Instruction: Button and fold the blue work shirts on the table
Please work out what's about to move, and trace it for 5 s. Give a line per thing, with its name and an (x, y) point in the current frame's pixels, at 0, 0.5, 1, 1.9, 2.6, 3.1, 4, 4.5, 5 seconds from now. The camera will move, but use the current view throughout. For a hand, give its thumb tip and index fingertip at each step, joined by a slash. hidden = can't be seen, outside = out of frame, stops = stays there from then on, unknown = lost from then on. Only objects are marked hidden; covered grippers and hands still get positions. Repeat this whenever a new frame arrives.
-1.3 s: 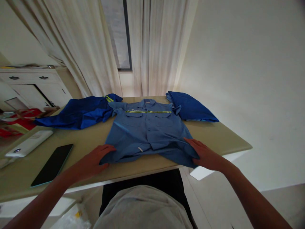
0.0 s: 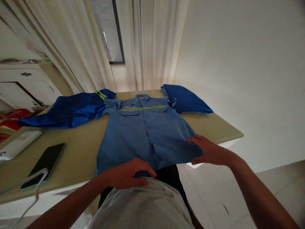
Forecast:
left hand: (148, 186)/(157, 178) (143, 137)/(143, 127) (143, 123)/(143, 124) (144, 114)/(146, 113) (149, 122)/(147, 128) (150, 122)/(148, 124) (147, 119)/(148, 116) (152, 126)/(150, 131) (153, 128)/(150, 131)
right hand: (191, 159)/(185, 143) (152, 154)/(147, 143) (149, 125)/(148, 124) (147, 117)/(149, 118) (150, 134)/(150, 132) (150, 128)/(151, 129) (150, 116)/(150, 116) (154, 137)/(154, 135) (155, 135)/(153, 135)

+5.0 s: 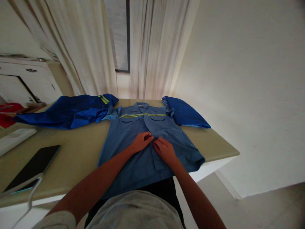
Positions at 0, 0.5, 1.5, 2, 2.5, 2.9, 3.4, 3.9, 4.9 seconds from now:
left hand: (154, 138)/(150, 141) (153, 138)/(150, 141) (154, 139)/(153, 141) (153, 144)/(153, 142) (154, 145)/(153, 144) (142, 128)/(145, 126) (146, 128)/(149, 125) (145, 126)/(147, 125) (145, 124)/(147, 125)
right hand: (154, 145)/(153, 145) (154, 144)/(152, 144) (155, 143)/(154, 145) (155, 143)/(155, 140) (144, 129)/(147, 127) (145, 129)/(147, 126) (153, 123)/(150, 122) (150, 124)/(149, 125) (150, 123)/(147, 126)

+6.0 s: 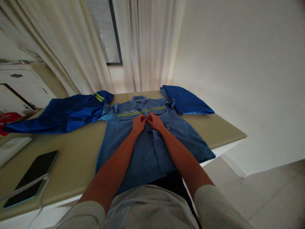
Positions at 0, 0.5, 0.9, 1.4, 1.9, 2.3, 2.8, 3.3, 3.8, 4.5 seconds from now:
left hand: (146, 119)/(146, 118) (144, 120)/(145, 117) (144, 121)/(144, 115) (143, 121)/(147, 118) (146, 120)/(146, 120) (145, 119)/(145, 119) (146, 126)/(146, 126) (149, 131)/(151, 131) stops
right hand: (148, 121)/(147, 119) (147, 120)/(148, 118) (147, 121)/(147, 119) (147, 119)/(147, 119) (149, 117)/(148, 118) (152, 132)/(152, 129) (153, 129)/(152, 128) (153, 129)/(152, 129) (152, 131)/(152, 131) (154, 132)/(152, 132)

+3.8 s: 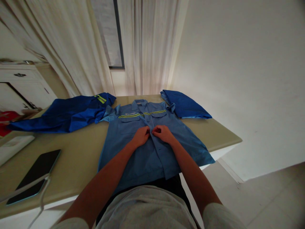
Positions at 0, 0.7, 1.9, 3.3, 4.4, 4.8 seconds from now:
left hand: (148, 134)/(150, 134) (150, 134)/(151, 135) (149, 135)/(148, 136) (150, 133)/(151, 132) (149, 132)/(151, 132) (150, 130)/(149, 128)

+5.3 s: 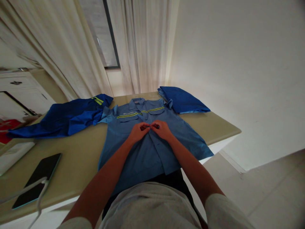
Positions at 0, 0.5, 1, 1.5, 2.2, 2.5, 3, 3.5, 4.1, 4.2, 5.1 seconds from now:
left hand: (149, 128)/(149, 127) (148, 130)/(149, 129) (149, 130)/(149, 131) (151, 134)/(148, 137) (155, 147)/(158, 147) (154, 147)/(156, 149) (154, 145)/(157, 147) (155, 145)/(154, 141) (155, 147)/(156, 145) stops
right hand: (151, 127)/(150, 128) (150, 129)/(149, 129) (152, 122)/(154, 124) (160, 146)/(159, 146) (161, 143)/(160, 144) (160, 146)/(159, 147) (160, 147)/(158, 146) (158, 147)/(157, 147) (159, 145)/(158, 146) (159, 145)/(158, 145) (170, 139)/(173, 131)

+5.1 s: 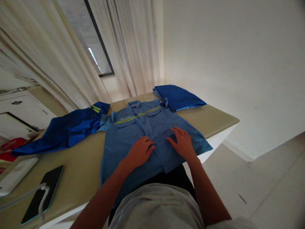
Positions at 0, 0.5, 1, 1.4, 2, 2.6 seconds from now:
left hand: (154, 146)/(155, 145) (147, 120)/(143, 116) (148, 131)/(146, 124) (152, 136)/(150, 127) (110, 118)/(111, 118) (103, 123)/(103, 119)
right hand: (168, 138)/(170, 129) (173, 138)/(177, 132) (192, 133)/(198, 128) (190, 132)/(196, 125) (132, 123)/(131, 119) (128, 120)/(128, 115)

